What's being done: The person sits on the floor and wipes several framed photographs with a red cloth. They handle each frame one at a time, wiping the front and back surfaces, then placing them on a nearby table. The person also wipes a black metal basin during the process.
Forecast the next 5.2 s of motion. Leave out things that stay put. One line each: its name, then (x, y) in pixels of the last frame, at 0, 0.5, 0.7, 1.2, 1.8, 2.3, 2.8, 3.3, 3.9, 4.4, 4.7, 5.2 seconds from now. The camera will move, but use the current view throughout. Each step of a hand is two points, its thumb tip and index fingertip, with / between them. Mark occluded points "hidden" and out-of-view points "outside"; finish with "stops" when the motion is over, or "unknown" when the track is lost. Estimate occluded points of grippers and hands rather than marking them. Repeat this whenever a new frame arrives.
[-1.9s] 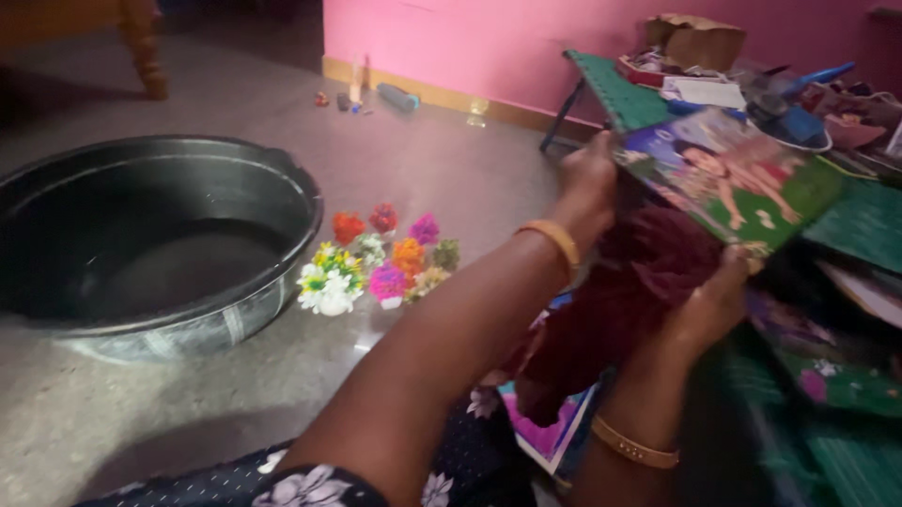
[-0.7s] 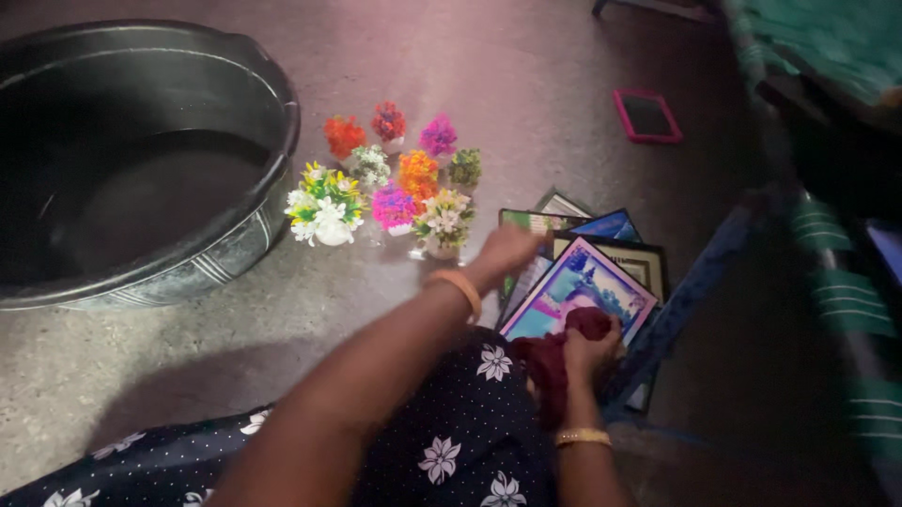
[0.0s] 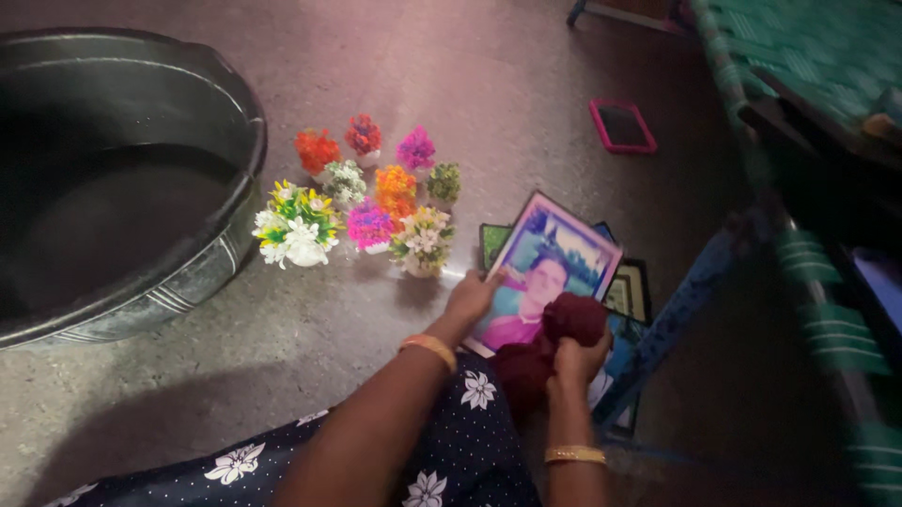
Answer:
dark red cloth: (552, 345) (470, 301) (426, 287) (27, 463) (104, 457) (320, 411) (297, 475) (262, 358) (204, 483) (275, 385) (252, 375) (122, 470)
pink-bordered framed portrait of a woman: (544, 282) (333, 299) (233, 368) (184, 383) (238, 371) (220, 393) (197, 407) (200, 406) (220, 405) (211, 413) (208, 409) (201, 409)
left hand: (505, 269)/(487, 283) (246, 269)/(303, 251) (140, 332)/(213, 305) (90, 365)/(164, 328) (139, 355)/(201, 329) (120, 363)/(186, 340) (72, 365)/(148, 337) (81, 362)/(154, 336) (61, 373)/(165, 337) (56, 369)/(157, 334) (64, 367)/(162, 334) (22, 383)/(157, 332)
right hand: (565, 336)/(601, 309) (483, 296)/(477, 239) (454, 301)/(450, 210) outside (81, 388)/(24, 335) (333, 337)/(335, 286) (327, 462)/(303, 429) (264, 293)/(235, 247) outside (324, 347)/(292, 315) (267, 310)/(240, 268) (143, 488)/(62, 506)

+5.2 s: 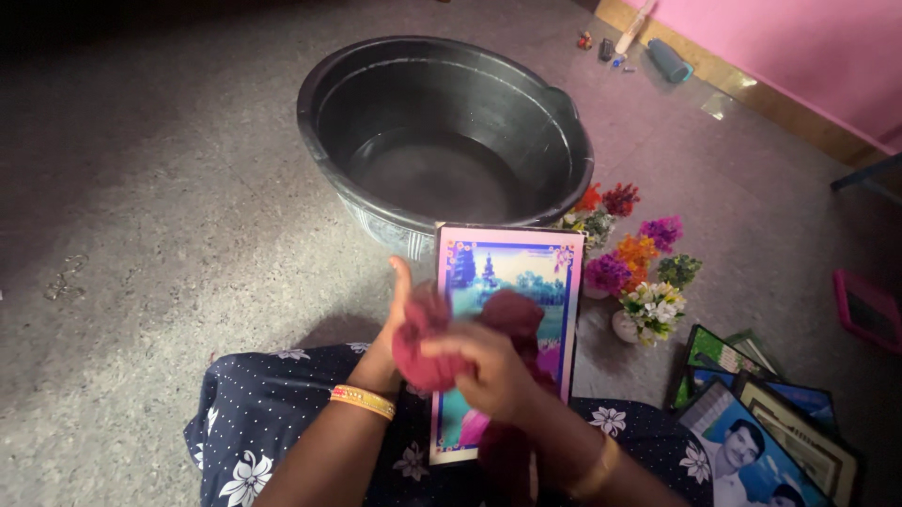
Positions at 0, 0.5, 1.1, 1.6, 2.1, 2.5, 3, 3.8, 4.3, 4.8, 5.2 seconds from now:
dark red cloth: (465, 352) (538, 411) (510, 333) (553, 321) (596, 310) (478, 397) (570, 469) (518, 427) (621, 433) (601, 326) (542, 470)
pink-bordered framed portrait of a woman: (506, 342) (498, 344) (500, 347) (498, 345) (498, 346) (500, 339) (494, 345) (497, 345) (492, 343) (491, 343) (470, 304)
left hand: (408, 260)/(471, 272) (411, 261)/(461, 275) (407, 262)/(466, 276) (402, 261)/(462, 275) (407, 260)/(466, 274) (403, 258)/(468, 273) (401, 257)/(459, 269) (407, 259)/(460, 270) (416, 255)/(458, 271) (424, 255)/(457, 272) (382, 225)/(416, 233)
right hand: (463, 372)/(432, 352) (600, 417)/(574, 386) (513, 309)/(498, 271) unknown

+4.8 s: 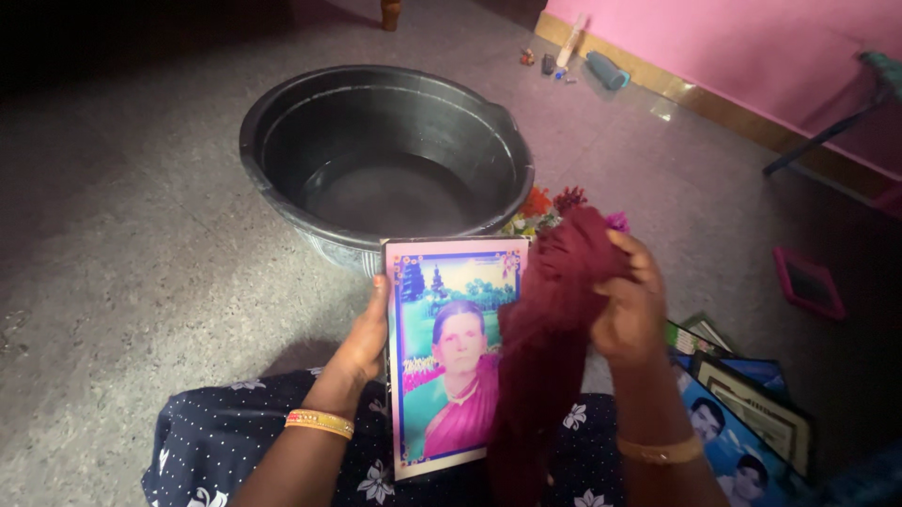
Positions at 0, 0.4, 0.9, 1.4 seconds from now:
dark red cloth: (552, 324) (510, 473) (688, 314) (591, 437)
pink-bordered framed portrait of a woman: (457, 355) (429, 320) (475, 297) (339, 282)
left hand: (379, 278)/(417, 289) (331, 253)/(369, 257) (377, 203)/(412, 218) (246, 174)/(294, 176)
right hand: (595, 287)/(606, 236) (527, 465)/(484, 449) (678, 307)/(684, 258) (585, 229)/(604, 176)

